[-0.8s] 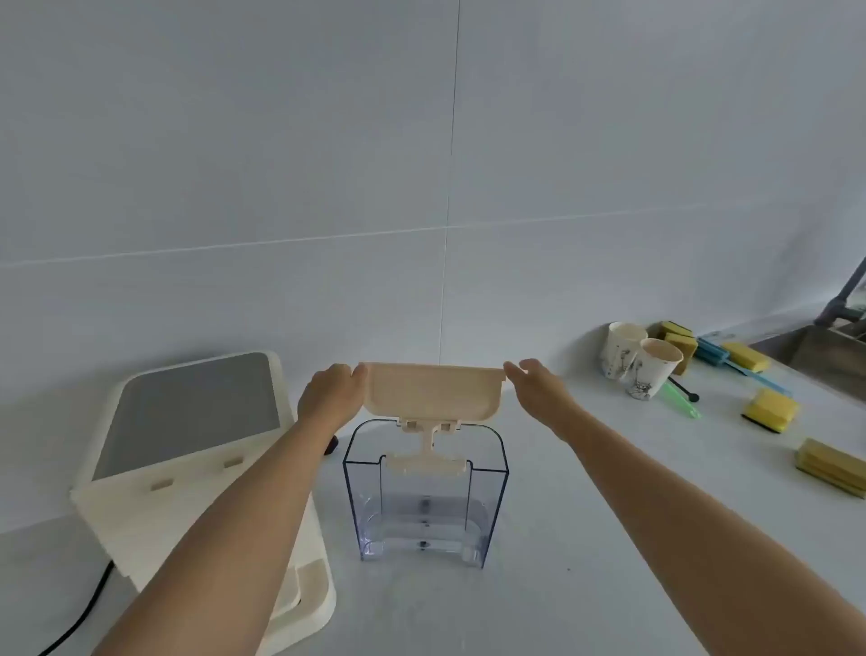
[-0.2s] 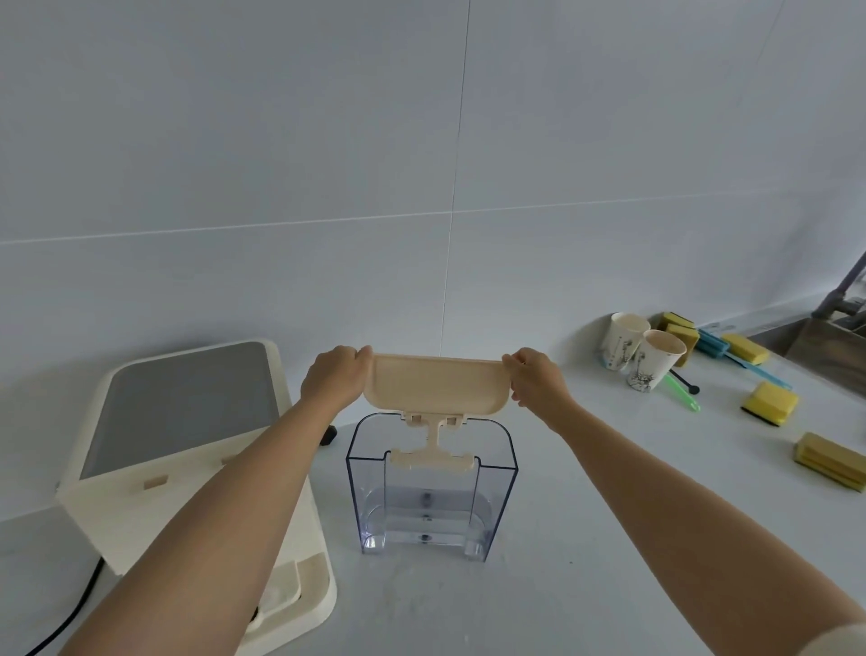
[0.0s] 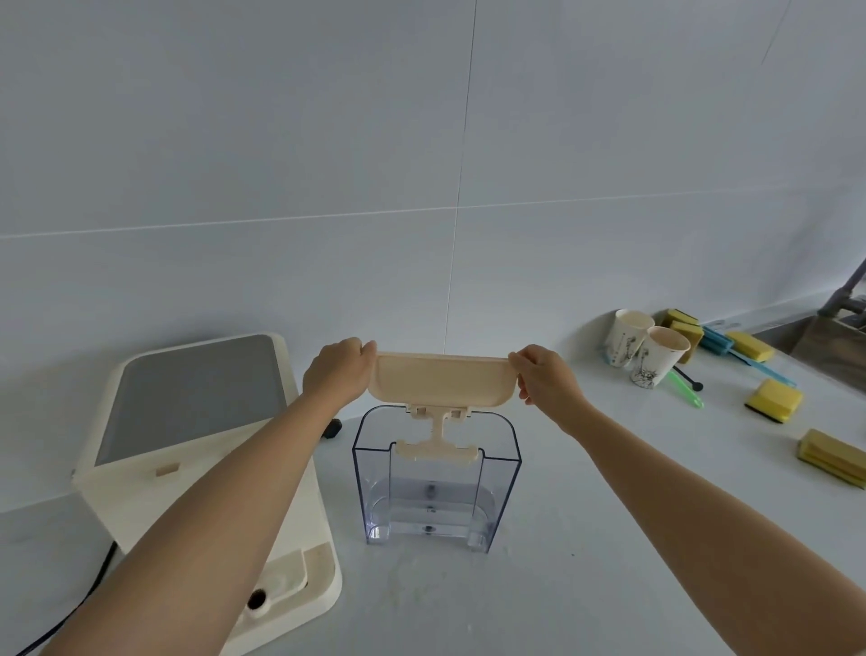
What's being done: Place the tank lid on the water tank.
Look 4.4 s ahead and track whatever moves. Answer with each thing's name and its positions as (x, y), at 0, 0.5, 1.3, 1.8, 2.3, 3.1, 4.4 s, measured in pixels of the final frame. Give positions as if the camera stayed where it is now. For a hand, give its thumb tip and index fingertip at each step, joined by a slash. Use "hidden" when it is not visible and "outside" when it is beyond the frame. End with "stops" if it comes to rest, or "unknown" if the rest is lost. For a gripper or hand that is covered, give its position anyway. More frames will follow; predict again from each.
cream plastic tank lid: (442, 380) (440, 408) (436, 432) (437, 430) (435, 433) (438, 441) (451, 440)
clear plastic water tank: (434, 483) (434, 483) (434, 483) (433, 491) (435, 493) (439, 521) (445, 511)
left hand: (365, 341)/(352, 367) (359, 383)/(344, 410) (354, 431)/(347, 444) (390, 427)/(361, 453) (395, 421)/(382, 436) (414, 388)/(406, 396) (460, 486)/(444, 472)
right hand: (513, 357)/(512, 375) (514, 402)/(507, 417) (507, 446)/(495, 431) (478, 404)/(485, 390) (477, 438)/(494, 443) (455, 440)/(478, 460) (448, 389)/(448, 387)

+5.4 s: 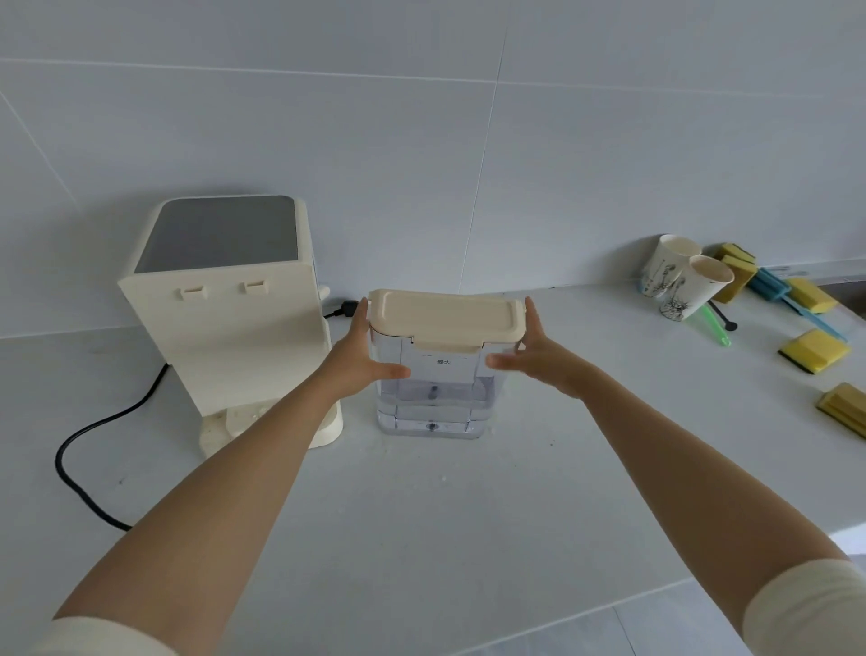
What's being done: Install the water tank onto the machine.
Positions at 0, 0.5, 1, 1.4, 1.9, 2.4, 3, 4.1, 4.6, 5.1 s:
cream plastic tank lid: (447, 317) (447, 319) (413, 286) (324, 253) (215, 249) (213, 259) (224, 276) (229, 293) (229, 293) (214, 295)
clear plastic water tank: (440, 379) (440, 380) (411, 362) (327, 350) (224, 351) (217, 356) (224, 361) (232, 370) (232, 373) (228, 376)
left hand: (414, 368)/(372, 298) (414, 368)/(388, 314) (376, 351)/(355, 304) (287, 334)/(268, 281) (175, 335)/(160, 286) (171, 337)/(151, 289) (182, 353)/(165, 299) (190, 371)/(177, 314) (192, 365)/(174, 321) (180, 310)/(55, 241)
right hand: (481, 361)/(520, 300) (466, 386)/(494, 342) (444, 365)/(466, 315) (370, 343)/(400, 299) (273, 340)/(299, 293) (263, 343)/(299, 292) (268, 355)/(297, 300) (276, 371)/(305, 319) (274, 373)/(305, 315) (270, 307)/(340, 235)

